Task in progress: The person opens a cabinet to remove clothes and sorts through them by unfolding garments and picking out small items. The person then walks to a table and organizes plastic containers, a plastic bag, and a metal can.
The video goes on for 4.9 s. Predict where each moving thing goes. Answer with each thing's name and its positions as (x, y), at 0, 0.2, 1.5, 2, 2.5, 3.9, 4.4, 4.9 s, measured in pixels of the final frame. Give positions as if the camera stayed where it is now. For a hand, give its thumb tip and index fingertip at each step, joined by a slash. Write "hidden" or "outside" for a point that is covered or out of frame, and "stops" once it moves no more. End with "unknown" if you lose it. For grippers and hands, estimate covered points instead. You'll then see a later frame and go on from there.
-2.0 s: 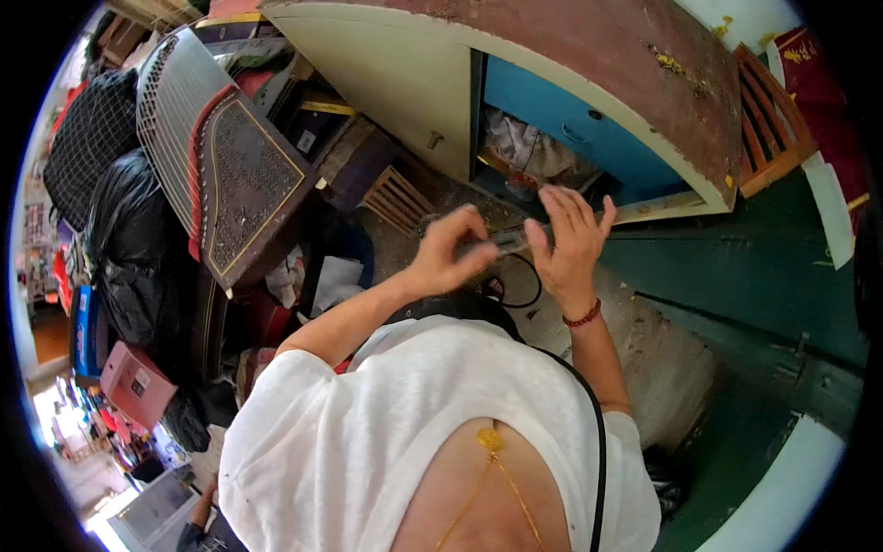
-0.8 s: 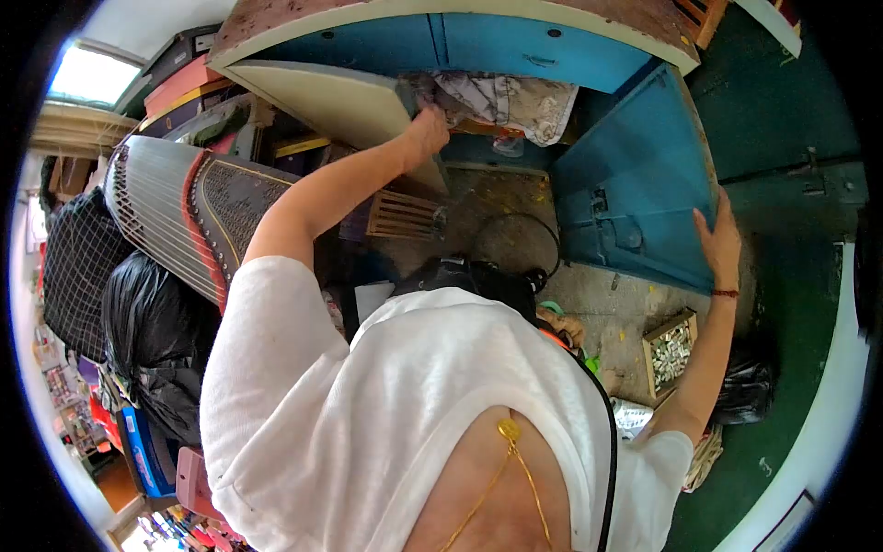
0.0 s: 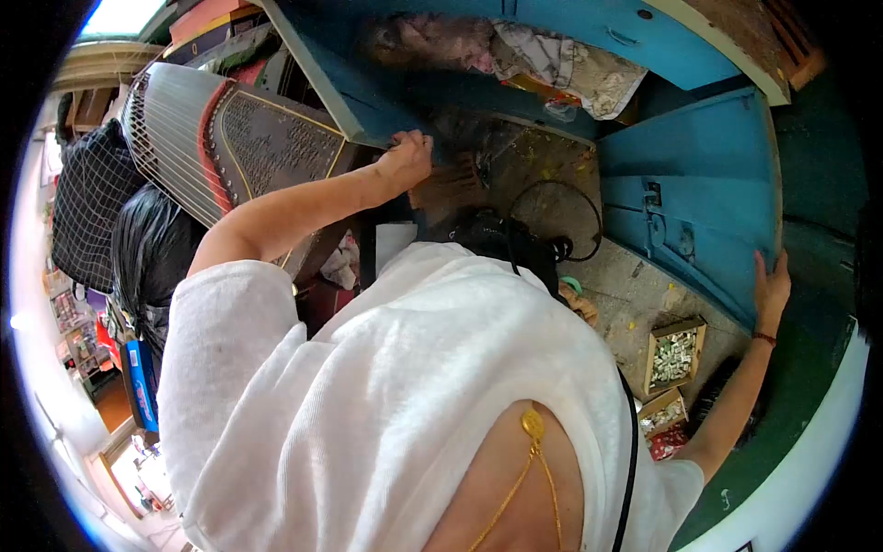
cream cabinet door with blue inner face: (345, 86) (356, 89) (395, 75) (374, 89) stops
cream and blue cabinet door with latch: (693, 207) (693, 207) (706, 198) stops
pale pink satin cloth with beige panel: (568, 69) (568, 69) (568, 69) (568, 69) (568, 69) (548, 63) (589, 77) (574, 92)
left hand: (407, 164)/(408, 152) (411, 163)/(416, 151) (440, 69)/(432, 45) (402, 112)/(399, 82) (380, 119)/(388, 66) outside outside (584, 114)/(536, 87)
right hand: (761, 252)/(782, 244) (760, 251)/(779, 245) (767, 260)/(787, 245) (670, 132)/(666, 121) (634, 39)/(628, 45) (592, 50)/(582, 48) (623, 87)/(613, 78) (598, 122)/(590, 119)

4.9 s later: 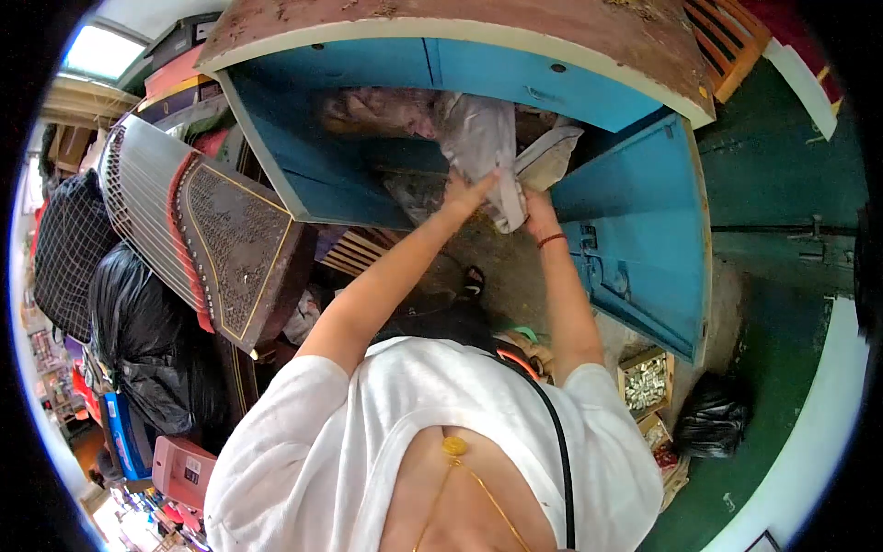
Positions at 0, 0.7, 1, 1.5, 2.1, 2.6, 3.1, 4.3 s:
pale pink satin cloth with beige panel: (497, 155) (496, 195) (468, 214) (458, 259) (484, 255) (465, 285) (481, 311) (566, 431)
tan and navy jacket with grey collar: hidden (521, 133) (494, 181) (489, 237) (526, 227) (510, 263) (574, 313) hidden
left hand: (500, 177)/(458, 155) (468, 197)/(462, 198) (465, 215)/(465, 211) (453, 227)/(451, 229) (485, 240)/(489, 230) (468, 261)/(467, 254) (477, 283)/(480, 271) (599, 464)/(598, 460)
right hand: (519, 181)/(513, 178) (508, 237)/(498, 239) (525, 194)/(561, 173) (532, 235)/(539, 237) (530, 229)/(552, 220) (531, 268)/(541, 257) (607, 330)/(608, 310) (578, 412)/(591, 407)

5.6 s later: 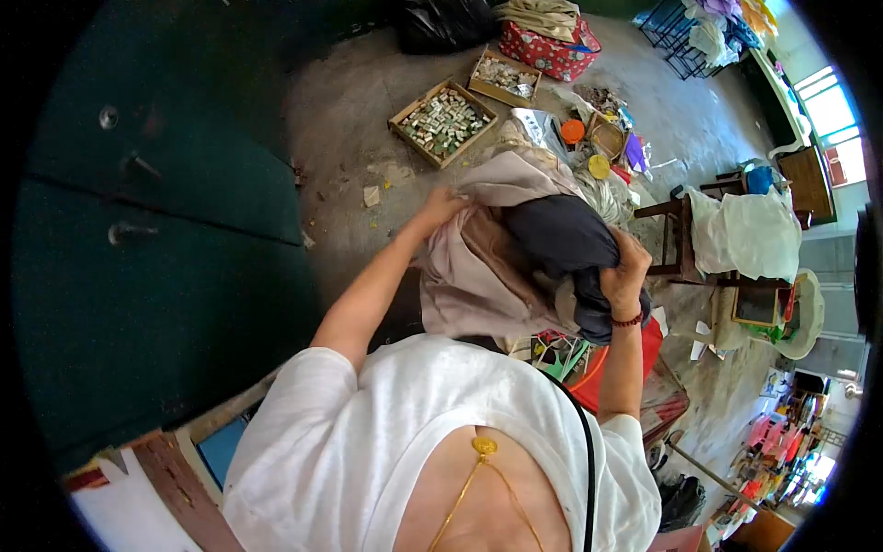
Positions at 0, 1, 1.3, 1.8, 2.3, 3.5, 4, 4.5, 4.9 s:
pale pink satin cloth with beige panel: (476, 255) (464, 86) (468, 72) outside (605, 22) (668, 0) outside outside outside
tan and navy jacket with grey collar: (555, 248) (554, 68) (576, 51) (635, 14) outside (694, 11) (684, 8) outside outside
left hand: (469, 196)/(467, 191) (469, 39)/(479, 56) (458, 33)/(463, 48) outside (606, 11)/(608, 12) outside/(675, 1) outside outside outside
right hand: (607, 253)/(610, 229) (574, 72)/(583, 57) (621, 54)/(624, 52) (652, 22)/(655, 16) (671, 4)/outside (699, 19)/(708, 18) (680, 6)/(685, 7) outside outside/(713, 2)

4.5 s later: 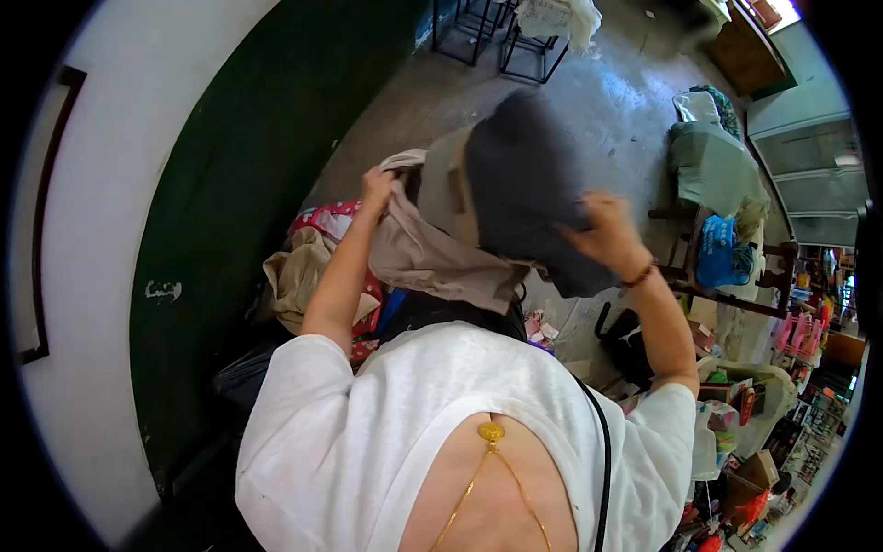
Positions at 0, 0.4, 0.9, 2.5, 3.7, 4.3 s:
pale pink satin cloth with beige panel: (421, 248) (375, 185) (388, 132) (376, 141) (342, 262) hidden
tan and navy jacket with grey collar: (517, 186) (589, 96) (536, 23) (470, 25) (461, 38) (549, 19)
left hand: (391, 170)/(393, 168) (348, 149)/(343, 141) (359, 104)/(361, 83) (314, 54)/(309, 73) (175, 50)/(148, 105) unknown
right hand: (564, 220)/(578, 204) (621, 105)/(617, 103) (545, 28)/(538, 33) outside outside outside

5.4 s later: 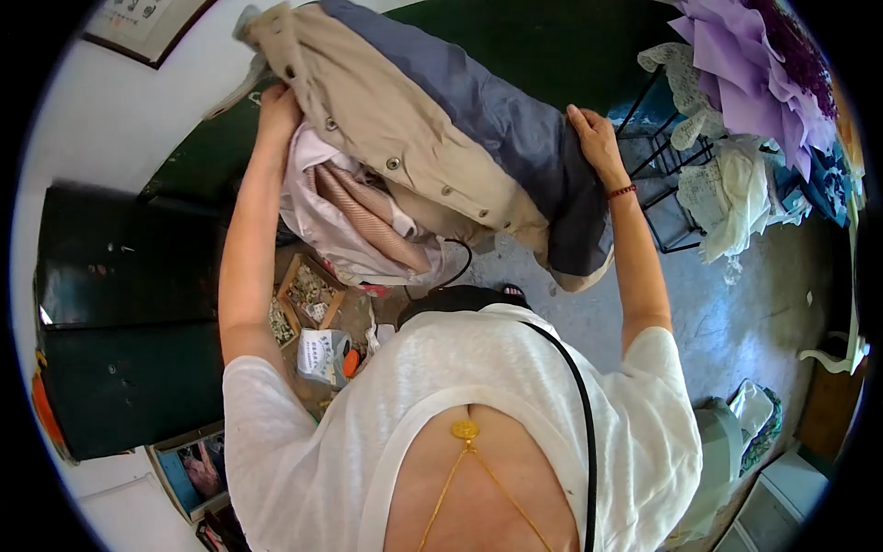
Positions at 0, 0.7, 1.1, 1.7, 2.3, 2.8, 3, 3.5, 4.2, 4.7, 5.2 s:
pale pink satin cloth with beige panel: (352, 214) (392, 216) (425, 236) (441, 209) (498, 222) stops
tan and navy jacket with grey collar: (441, 138) (471, 146) (519, 197) (630, 245) (694, 290) (663, 356) (653, 319) (661, 298) (666, 249) (594, 263) (594, 263)
left hand: (304, 79)/(311, 79) (425, 118)/(413, 117) (473, 188)/(474, 161) (414, 126)/(416, 125) (591, 256)/(615, 209) (638, 258)/(654, 228) (637, 212)/(652, 190) (670, 200)/(676, 194) (637, 158)/(644, 154) (412, 362)/(407, 364) (395, 351)/(399, 351)
right hand: (565, 112)/(562, 117) (481, 143)/(479, 123) (519, 178)/(511, 144) (685, 232)/(685, 212) (736, 337)/(746, 316) (694, 399)/(710, 381) (692, 401)/(704, 388) (677, 374)/(689, 363) (729, 279)/(741, 267) (589, 358)/(592, 353) (564, 282)/(566, 284)

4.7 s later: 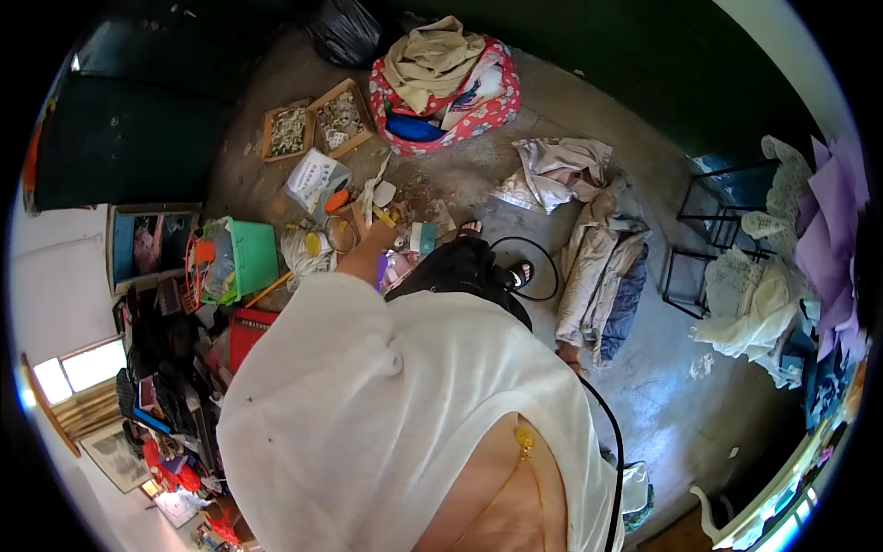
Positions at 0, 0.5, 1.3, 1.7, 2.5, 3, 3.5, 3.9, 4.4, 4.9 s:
pale pink satin cloth with beige panel: (555, 172) (555, 172) (555, 172) (552, 159) (437, 110) (369, 132) (378, 161) (384, 107) (403, 70) (411, 113)
khaki cloth: (432, 63) (432, 63) (432, 63) (432, 63) (432, 63) (432, 63) (416, 49) (404, 36) (379, 51) (363, 99)
left hand: (400, 232)/(393, 231) (392, 211)/(395, 213) (365, 226)/(367, 230) (373, 251)/(375, 254) (427, 130)/(433, 135) (361, 165)/(363, 166) (376, 181)/(373, 189) (384, 122)/(382, 129) (380, 68)/(394, 67) (373, 127)/(381, 127)
right hand: (557, 341)/(562, 338) (588, 258)/(588, 261) (530, 180)/(536, 195) (540, 174)/(552, 189) (438, 141)/(438, 146) (449, 58)/(457, 77) (447, 55)/(449, 61) (425, 58)/(427, 60) (396, 72)/(394, 74) (367, 62)/(365, 65)

